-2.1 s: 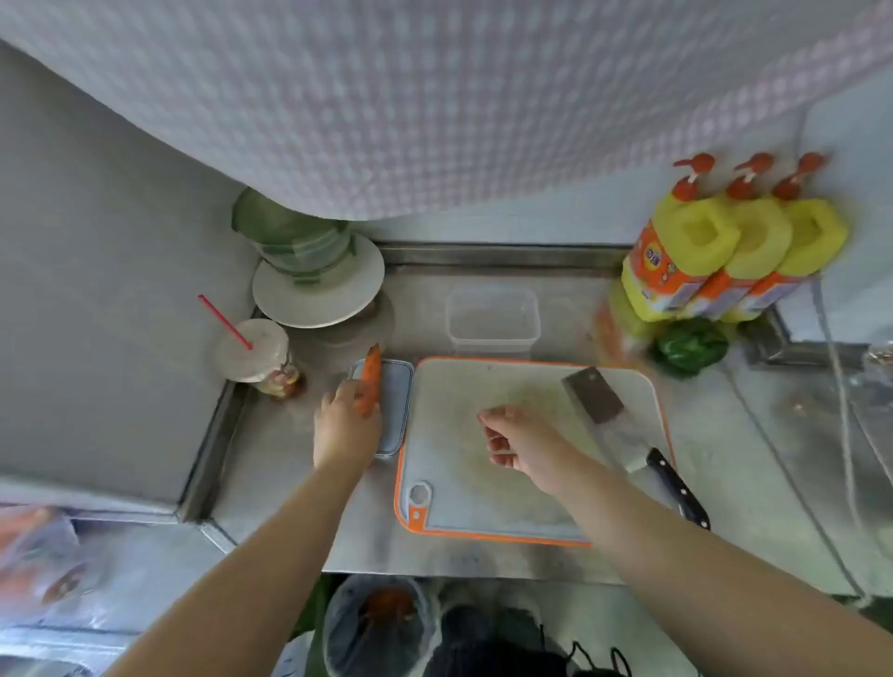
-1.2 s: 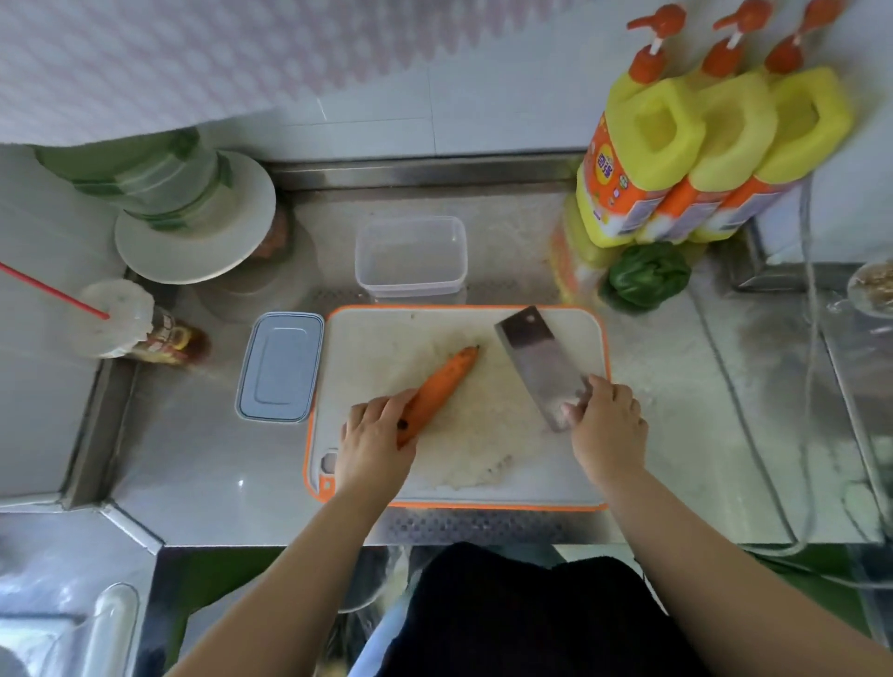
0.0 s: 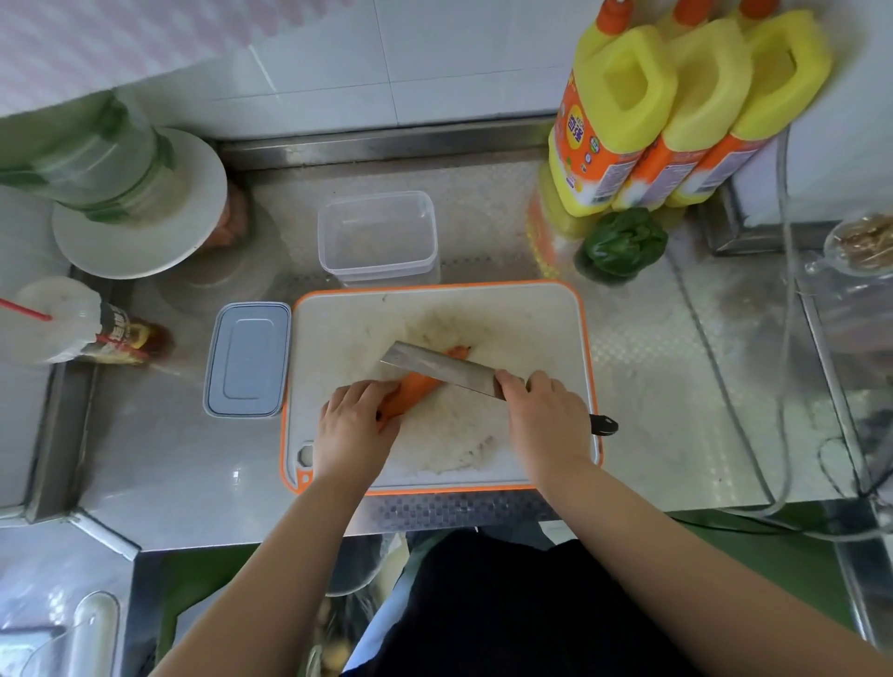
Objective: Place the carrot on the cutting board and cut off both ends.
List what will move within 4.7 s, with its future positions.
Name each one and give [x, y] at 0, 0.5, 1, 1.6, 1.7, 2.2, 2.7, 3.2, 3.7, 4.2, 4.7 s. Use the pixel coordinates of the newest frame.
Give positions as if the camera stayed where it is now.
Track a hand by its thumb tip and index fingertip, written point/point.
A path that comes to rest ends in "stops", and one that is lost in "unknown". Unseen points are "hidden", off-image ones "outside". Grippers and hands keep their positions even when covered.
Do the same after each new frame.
orange carrot: [417, 385] [415, 384] [416, 383] [420, 384] [420, 384] [406, 385] [395, 394] [386, 396] [394, 387] [400, 387] [407, 387]
cleaver with black handle: [472, 377] [466, 374] [457, 367] [450, 344] [460, 347] [452, 368] [422, 404] [409, 402] [393, 394] [371, 426] [364, 423]
left hand: [395, 418]/[393, 387] [395, 409]/[391, 377] [395, 406]/[393, 376] [397, 418]/[392, 391] [399, 417]/[393, 389] [375, 432]/[350, 392] [368, 433]/[350, 398] [366, 430]/[348, 398] [371, 433]/[350, 404] [379, 436]/[360, 412] [389, 440]/[367, 422]
right hand: [532, 428]/[513, 390] [523, 394]/[506, 360] [513, 388]/[498, 362] [503, 374]/[490, 365] [501, 370]/[496, 365] [468, 379]/[498, 406] [440, 409]/[466, 433] [423, 407]/[442, 433] [425, 404]/[444, 423] [443, 445]/[429, 432] [432, 454]/[424, 435]

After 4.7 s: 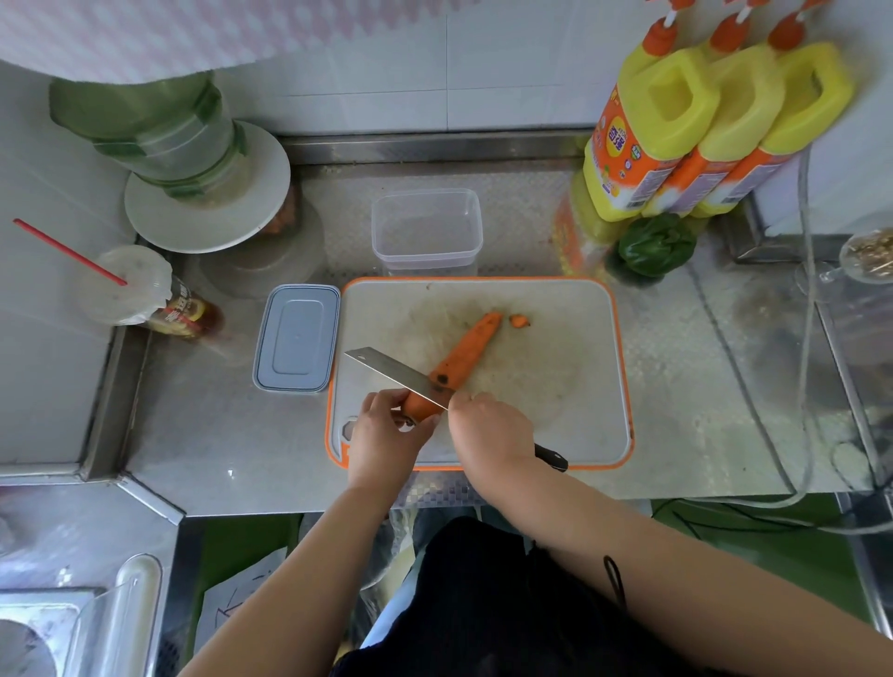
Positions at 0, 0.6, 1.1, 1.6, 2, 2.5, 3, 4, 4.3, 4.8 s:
orange carrot: [452, 367] [454, 368] [454, 377] [462, 370] [491, 354] [427, 382] [406, 395] [410, 393] [414, 390] [406, 389]
cleaver with black handle: [426, 388] [436, 383] [467, 322] [516, 309] [583, 309] [539, 328] [481, 337] [447, 351] [444, 347] [512, 347]
left hand: [434, 416]/[412, 398] [435, 418]/[413, 396] [421, 413]/[411, 378] [428, 354]/[414, 352] [514, 326]/[484, 328] [426, 413]/[447, 399] [414, 397]/[428, 342] [428, 400]/[420, 371] [431, 400]/[421, 372] [422, 391]/[393, 363]
right hand: [480, 426]/[471, 410] [488, 381]/[472, 386] [494, 324]/[504, 329] [544, 330]/[554, 340] [602, 330]/[606, 343] [554, 342]/[561, 362] [503, 350]/[511, 360] [485, 373]/[480, 377] [495, 384]/[479, 381] [520, 371]/[525, 383]

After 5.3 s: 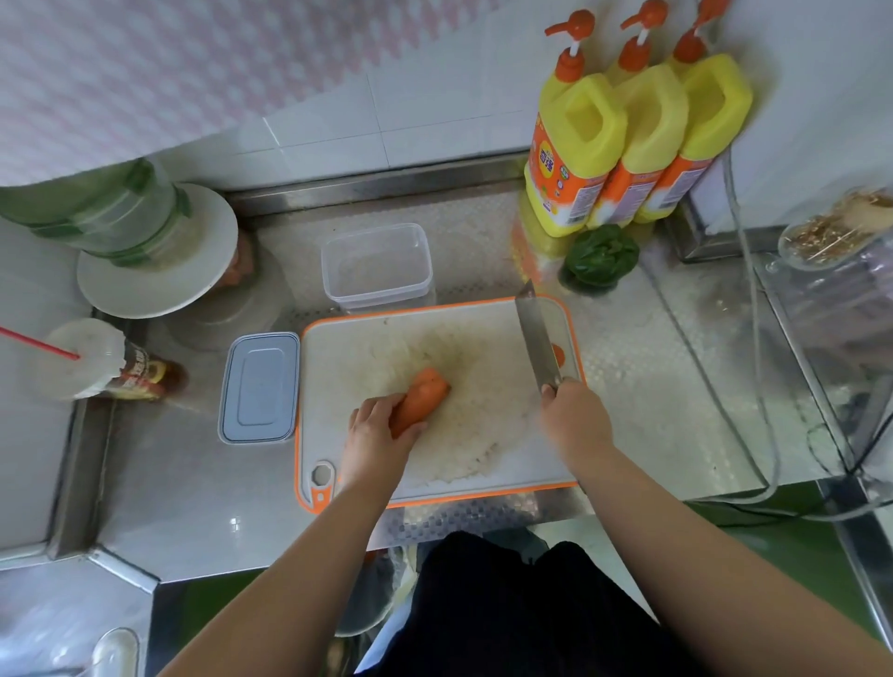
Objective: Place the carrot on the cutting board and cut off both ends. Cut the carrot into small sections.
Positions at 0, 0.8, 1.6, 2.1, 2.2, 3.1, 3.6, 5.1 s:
orange carrot: [409, 410] [395, 417] [387, 416] [385, 424] [377, 431] [367, 433] [361, 440] [334, 388]
cleaver with black handle: [541, 356] [411, 390] [408, 396] [409, 394] [402, 380] [387, 428] [390, 426] [478, 350]
thick carrot section: hidden hidden hidden [430, 382] [430, 382] [430, 382] [430, 382] [328, 332]
left hand: [420, 421]/[399, 393] [390, 454]/[374, 437] [378, 461]/[369, 445] [368, 480]/[362, 458] [369, 474]/[363, 454] [376, 465]/[367, 451] [374, 465]/[367, 451] [343, 339]/[318, 321]
right hand: [550, 381]/[555, 396] [433, 403]/[453, 416] [441, 416]/[446, 422] [429, 407]/[448, 416] [426, 401]/[444, 410] [426, 443]/[429, 441] [427, 445]/[427, 444] [493, 385]/[515, 405]

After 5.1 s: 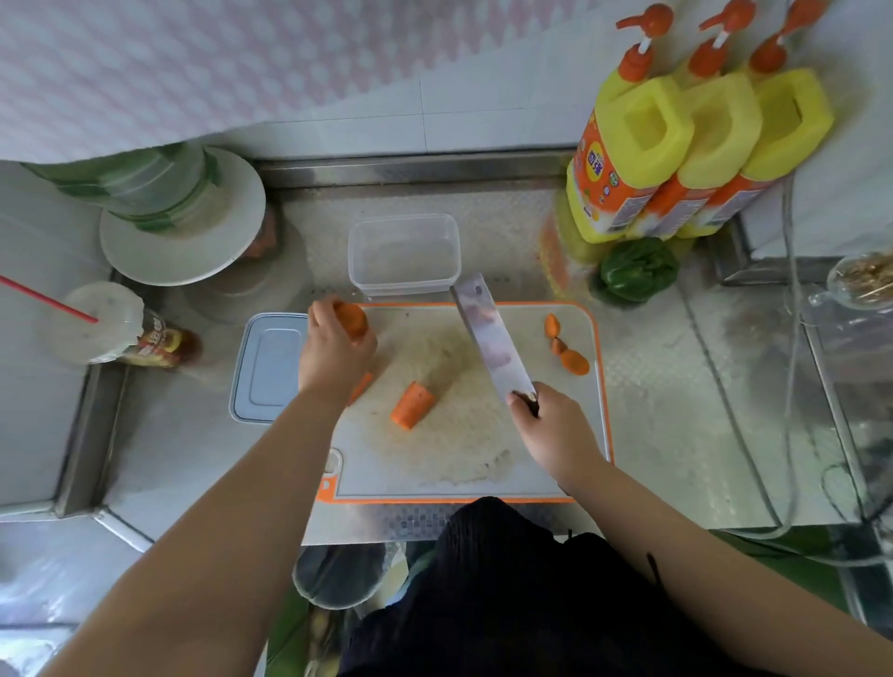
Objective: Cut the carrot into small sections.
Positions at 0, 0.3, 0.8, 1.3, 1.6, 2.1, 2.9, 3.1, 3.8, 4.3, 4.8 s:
orange carrot: [360, 387] [360, 387] [360, 387] [360, 387] [360, 387] [370, 401] [461, 429] [467, 427] [459, 427] [463, 419] [460, 415]
cleaver with black handle: [504, 357] [505, 353] [498, 364] [483, 361] [468, 367] [472, 378] [482, 409] [484, 410] [483, 421] [483, 425] [484, 432]
thick carrot section: [350, 321] [336, 352] [306, 362] [331, 353] [347, 335] [352, 350] stops
medium carrot section: [412, 405] [412, 405] [415, 360] [402, 356] stops
left hand: [364, 329]/[340, 308] [421, 374]/[409, 341] [422, 383]/[410, 338] [338, 368]/[320, 336] [353, 350]/[345, 318] [376, 414]/[369, 392] [464, 424]/[457, 407] [473, 427]/[465, 407] [445, 423]/[447, 421] [460, 415]/[454, 417] [455, 414]/[451, 416]
right hand: [514, 394]/[536, 419] [516, 387]/[537, 410] [511, 398]/[530, 421] [497, 394]/[517, 415] [482, 398]/[500, 419] [488, 410]/[504, 432] [503, 436]/[513, 453] [504, 436]/[513, 455] [510, 441]/[525, 459] [513, 444]/[524, 458] [524, 459]/[524, 466]

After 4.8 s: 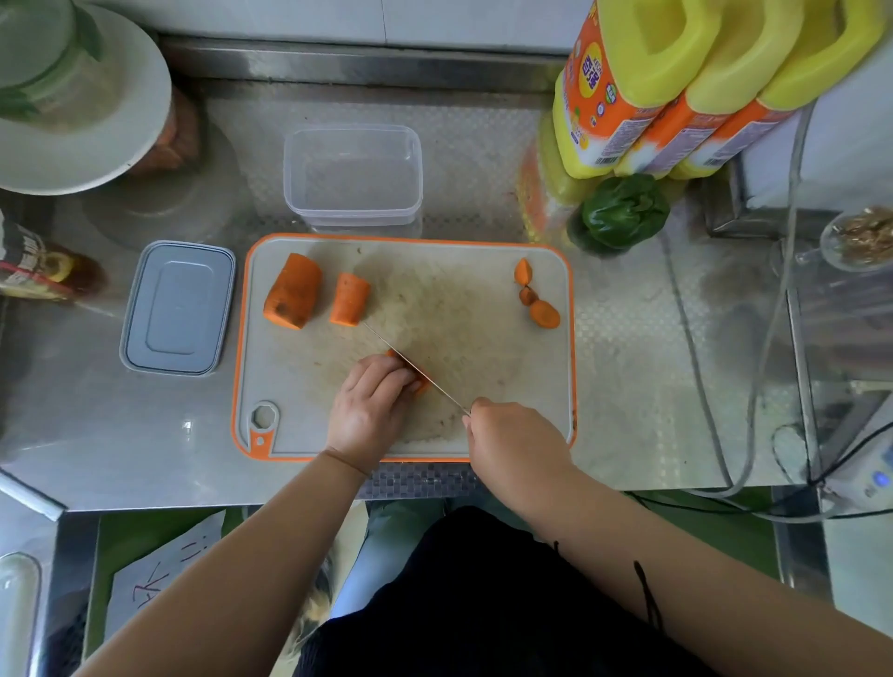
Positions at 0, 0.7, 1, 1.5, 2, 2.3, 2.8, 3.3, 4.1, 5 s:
cleaver with black handle: [440, 389] [442, 391] [444, 393] [445, 383] [435, 387] [439, 386] [440, 385] [444, 382] [452, 376] [421, 383]
lengthwise carrot slice: hidden hidden hidden hidden [425, 364] [425, 364] [425, 364] [433, 363] [448, 358] [444, 356]
right hand: [483, 420]/[482, 427] [479, 419]/[479, 424] [476, 418]/[478, 423] [468, 407]/[481, 423] [462, 413]/[470, 419] [465, 409]/[473, 420] [476, 414]/[477, 421] [468, 408]/[480, 423] [471, 401]/[483, 414] [456, 416]/[454, 416]

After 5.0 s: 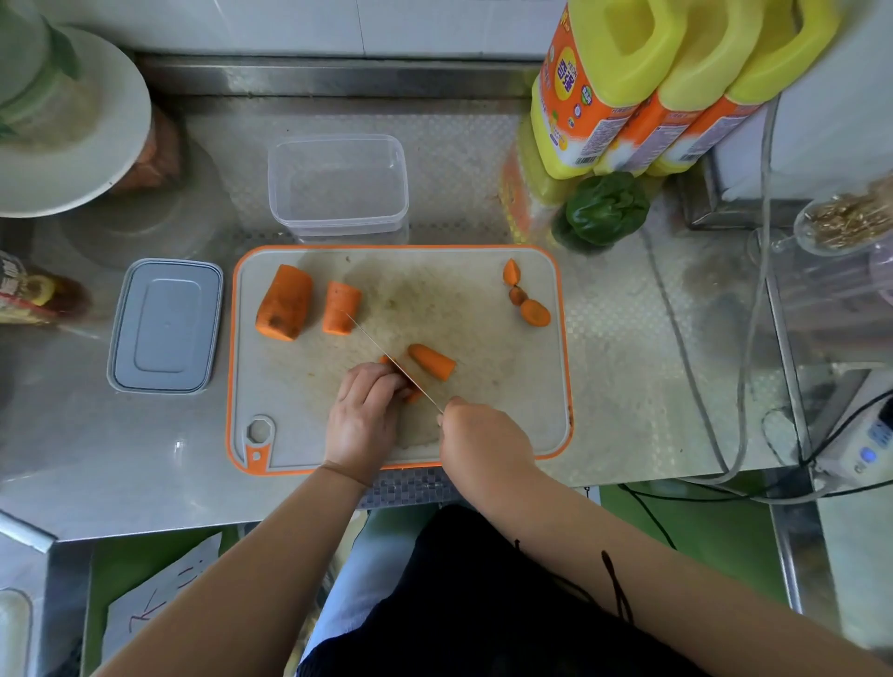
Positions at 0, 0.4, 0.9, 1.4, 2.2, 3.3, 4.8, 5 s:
orange carrot: [399, 380] [401, 380] [401, 381] [414, 375] [416, 381] stops
cleaver with black handle: [417, 387] [420, 389] [430, 385] [450, 385] [442, 387] [430, 388] stops
left hand: [394, 378]/[398, 377] [395, 376]/[399, 378] [396, 376]/[401, 378] [418, 379]/[412, 374] [416, 388]/[420, 386] [419, 395]/[418, 387] [416, 393]/[415, 393] [416, 395]/[414, 394]
right hand: [454, 417]/[452, 418] [459, 424]/[451, 420] [454, 412]/[464, 423] [471, 409]/[486, 426] [472, 412]/[475, 419] [473, 435]/[476, 426] [466, 420]/[467, 422] [456, 412]/[467, 422]

